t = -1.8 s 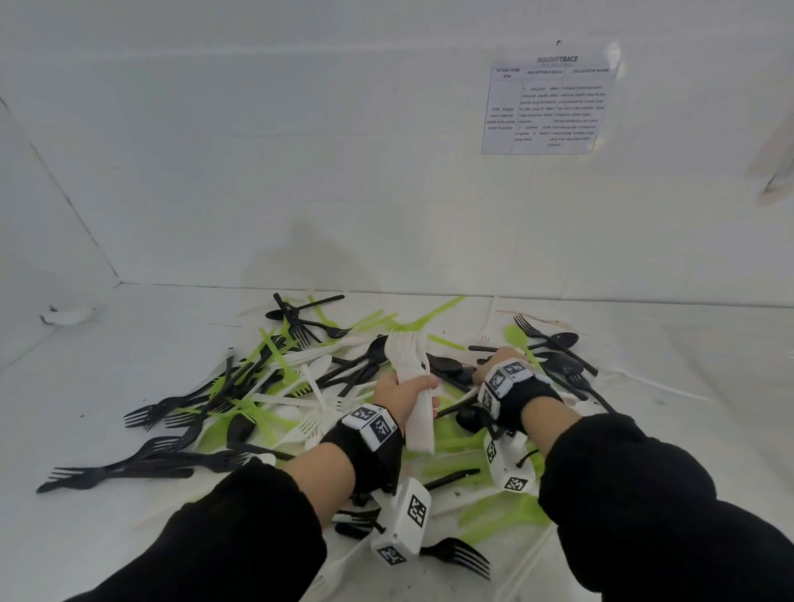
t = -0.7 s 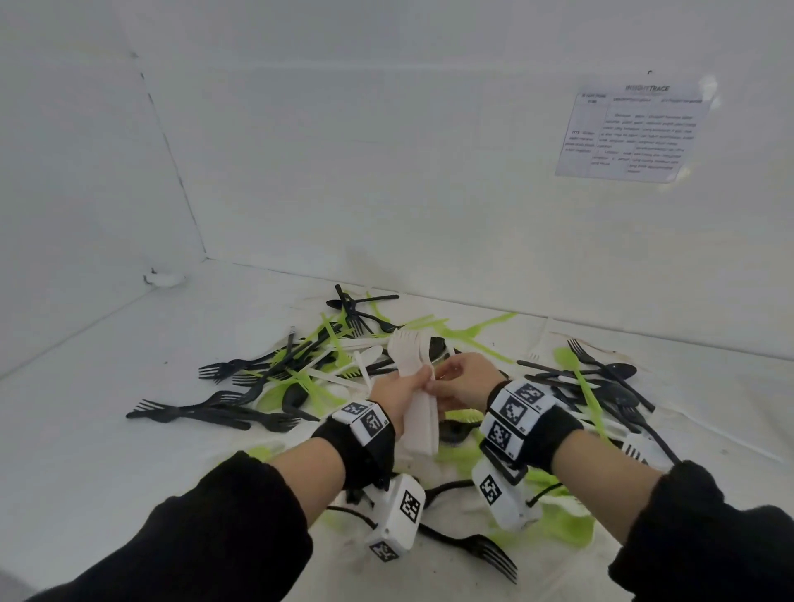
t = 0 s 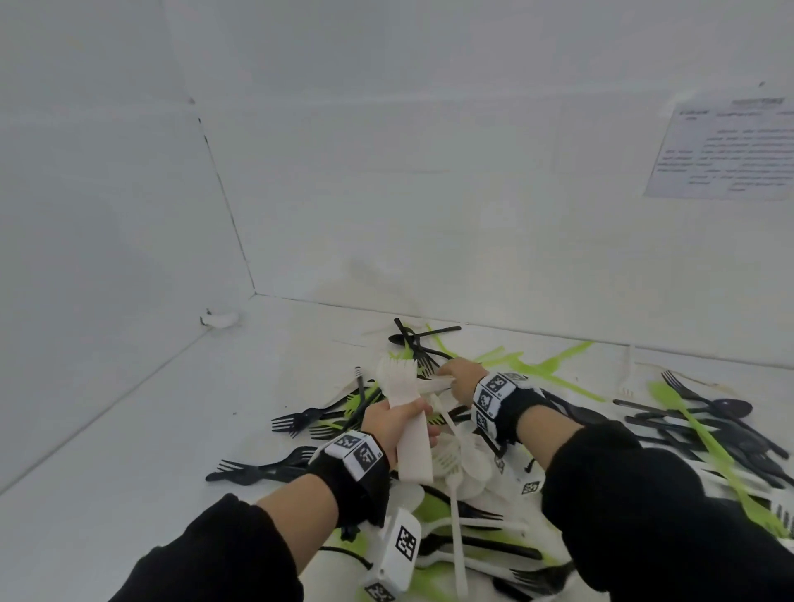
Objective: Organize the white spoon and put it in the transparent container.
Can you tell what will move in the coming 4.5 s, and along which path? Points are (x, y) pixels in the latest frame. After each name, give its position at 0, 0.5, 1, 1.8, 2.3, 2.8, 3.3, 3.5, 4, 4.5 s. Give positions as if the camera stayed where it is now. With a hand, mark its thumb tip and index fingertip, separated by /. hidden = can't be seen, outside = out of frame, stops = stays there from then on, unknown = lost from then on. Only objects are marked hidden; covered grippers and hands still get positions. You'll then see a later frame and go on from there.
stack of white plastic spoons: (407, 416) (397, 409) (430, 414) (453, 424) (471, 417) (454, 420) (422, 419) (411, 418) (410, 422) (401, 418)
white plastic spoon: hidden hidden (539, 400) (513, 385) (488, 403) (468, 395) hidden hidden hidden hidden
white plastic spoon: hidden hidden hidden hidden hidden hidden (476, 423) (471, 426) (500, 377) hidden
left hand: (427, 407)/(428, 415) (415, 397)/(413, 401) (446, 402)/(445, 407) (467, 413)/(467, 417) (494, 408)/(486, 407) (469, 410)/(462, 406) (442, 413)/(430, 408) (433, 410)/(419, 406) (429, 416)/(419, 413) (419, 406)/(408, 404)
right hand: (454, 383)/(437, 370) (458, 383)/(448, 378) (550, 411)/(534, 404) (513, 393)/(519, 407) (492, 407)/(485, 419) (478, 404)/(475, 401) (485, 404)/(470, 397) (476, 436)/(468, 412) (504, 354)/(507, 353) (463, 455)/(462, 434)

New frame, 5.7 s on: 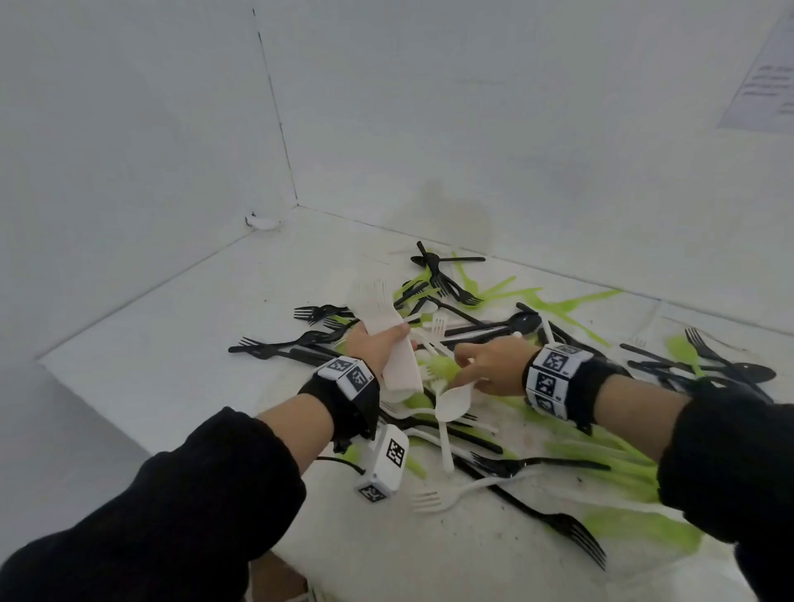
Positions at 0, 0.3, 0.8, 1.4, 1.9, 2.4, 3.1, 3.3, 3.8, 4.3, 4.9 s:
stack of white plastic spoons: (390, 338) (385, 341) (390, 344) (392, 340) (406, 338) (410, 337) (398, 340) (401, 339) (419, 332) (415, 333) (423, 334)
small bunch of white spoons: (455, 398) (453, 379) (486, 375) (487, 313) (489, 350) (520, 325) (474, 347) (476, 342) (456, 319) (447, 321) (450, 312)
left hand: (409, 329)/(396, 323) (406, 334)/(395, 329) (412, 339)/(397, 333) (412, 336)/(401, 330) (427, 335)/(415, 328) (433, 334)/(423, 326) (419, 337)/(409, 328) (421, 339)/(413, 330) (437, 329)/(429, 321) (434, 327)/(427, 321) (443, 334)/(441, 322)
right hand: (467, 376)/(440, 377) (464, 369)/(450, 359) (510, 365)/(480, 359) (493, 318)/(503, 313) (505, 362)/(488, 336) (528, 330)/(528, 332) (486, 360)/(489, 350) (485, 358)/(490, 338) (448, 323)/(447, 328) (442, 323)/(439, 336) (439, 313)/(440, 323)

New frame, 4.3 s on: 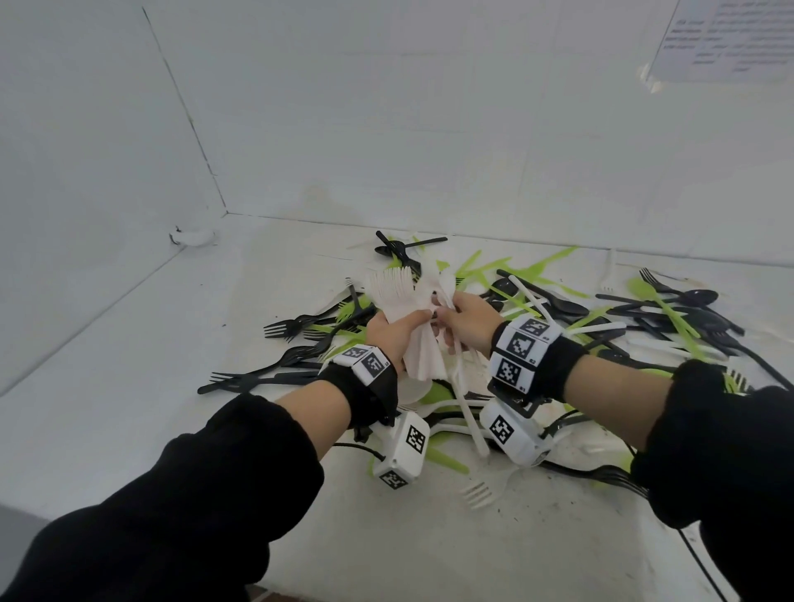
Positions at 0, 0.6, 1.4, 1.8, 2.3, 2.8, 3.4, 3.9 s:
stack of white plastic spoons: (412, 323) (421, 322) (420, 328) (434, 328) (445, 327) (435, 326) (424, 331) (434, 325)
white plastic spoon: hidden hidden hidden hidden hidden (480, 341) (479, 329) (470, 311)
left hand: (432, 313)/(420, 308) (444, 318)/(436, 306) (445, 325)/(432, 311) (459, 328)/(446, 314) (477, 333)/(459, 313) (472, 330)/(441, 316) (465, 333)/(436, 320) (467, 330)/(447, 314)
right hand: (438, 307)/(438, 321) (433, 298)/(440, 307) (437, 301)/(427, 317) (450, 314)/(440, 326) (465, 311)/(448, 305) (495, 342)/(486, 329) (494, 315)/(488, 314) (460, 310)/(461, 315)

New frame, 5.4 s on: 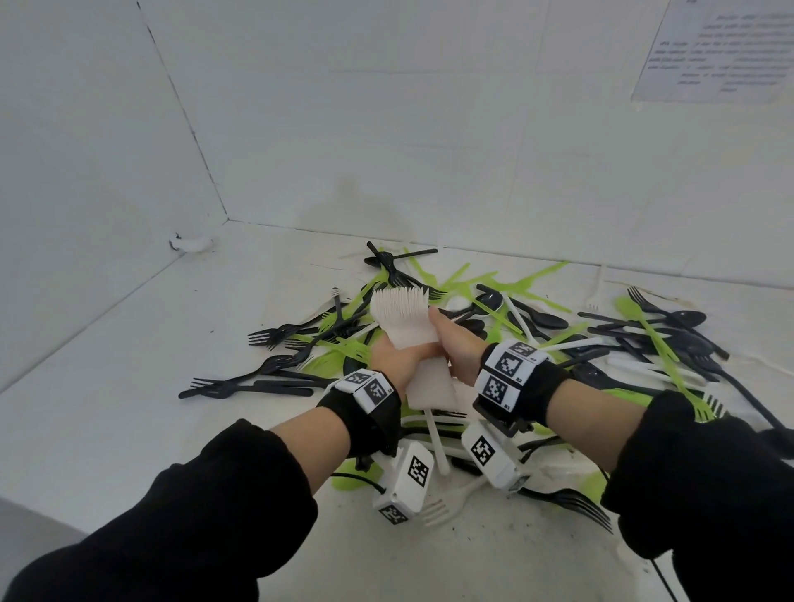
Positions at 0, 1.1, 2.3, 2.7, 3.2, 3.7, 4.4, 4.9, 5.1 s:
stack of white plastic spoons: (416, 344) (363, 345) (386, 343) (409, 338) (403, 346) (377, 342) (388, 346) stops
white plastic spoon: hidden (425, 321) (468, 297) (433, 330) hidden hidden hidden hidden hidden
white plastic spoon: hidden hidden hidden hidden hidden hidden (482, 291) (474, 290) (491, 272)
left hand: (455, 348)/(438, 327) (391, 342)/(370, 328) (421, 339)/(392, 326) (423, 334)/(414, 323) (439, 339)/(414, 332) (404, 335)/(376, 326) (412, 340)/(385, 331) stops
right hand: (427, 309)/(406, 327) (444, 323)/(439, 322) (500, 307)/(501, 309) (427, 339)/(428, 335) (434, 336)/(423, 338) (425, 323)/(448, 332) (484, 310)/(489, 319) (471, 311)/(489, 306) (487, 288)/(487, 296)

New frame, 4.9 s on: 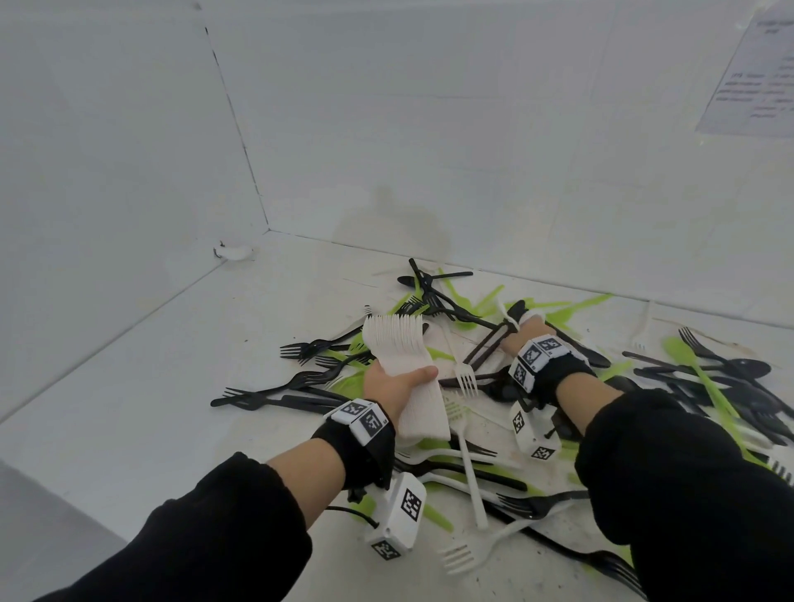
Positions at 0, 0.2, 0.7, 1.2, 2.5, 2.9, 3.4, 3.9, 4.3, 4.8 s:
stack of white plastic spoons: (409, 374) (414, 374) (452, 376) (466, 386) (576, 397) outside outside outside outside outside
white plastic spoon: (510, 319) (529, 303) (481, 352) (495, 358) hidden hidden hidden hidden hidden hidden
left hand: (434, 368)/(409, 356) (439, 369)/(413, 357) (486, 372)/(458, 353) (495, 383)/(470, 366) (610, 419)/(576, 377) outside outside outside outside outside
right hand: (505, 342)/(525, 337) (524, 319)/(524, 327) (476, 354)/(476, 358) (493, 368)/(494, 363) (562, 378)/(578, 365) (760, 470)/outside outside outside outside outside

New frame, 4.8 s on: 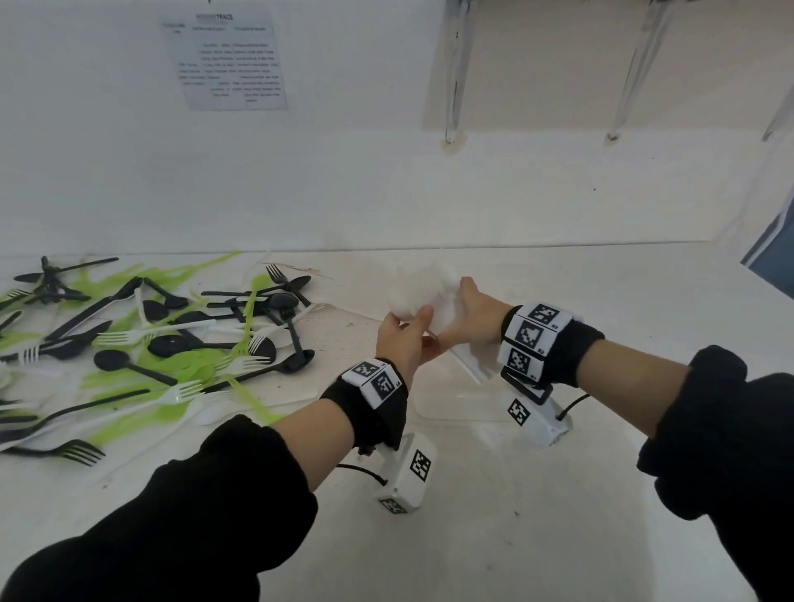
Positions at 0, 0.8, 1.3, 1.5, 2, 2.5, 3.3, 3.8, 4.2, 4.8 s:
stack of white plastic spoons: (444, 317) (461, 318) (474, 337) (471, 358) (461, 370) (465, 374) (465, 374) (461, 380) stops
left hand: (429, 308)/(426, 305) (415, 294)/(435, 319) (409, 316)/(419, 320) (407, 316)/(415, 323) (413, 320)/(424, 327) (413, 321)/(423, 328) (413, 321)/(415, 325) (421, 327)/(413, 315) (423, 334)/(414, 319) (461, 360)/(409, 322)
right hand: (430, 343)/(453, 292) (448, 344)/(464, 309) (482, 370)/(474, 317) (494, 388)/(468, 329) (478, 396)/(452, 344) (460, 341)/(441, 339) (463, 354)/(437, 347) (466, 398)/(442, 338) (473, 377)/(464, 339) (490, 382)/(483, 348)

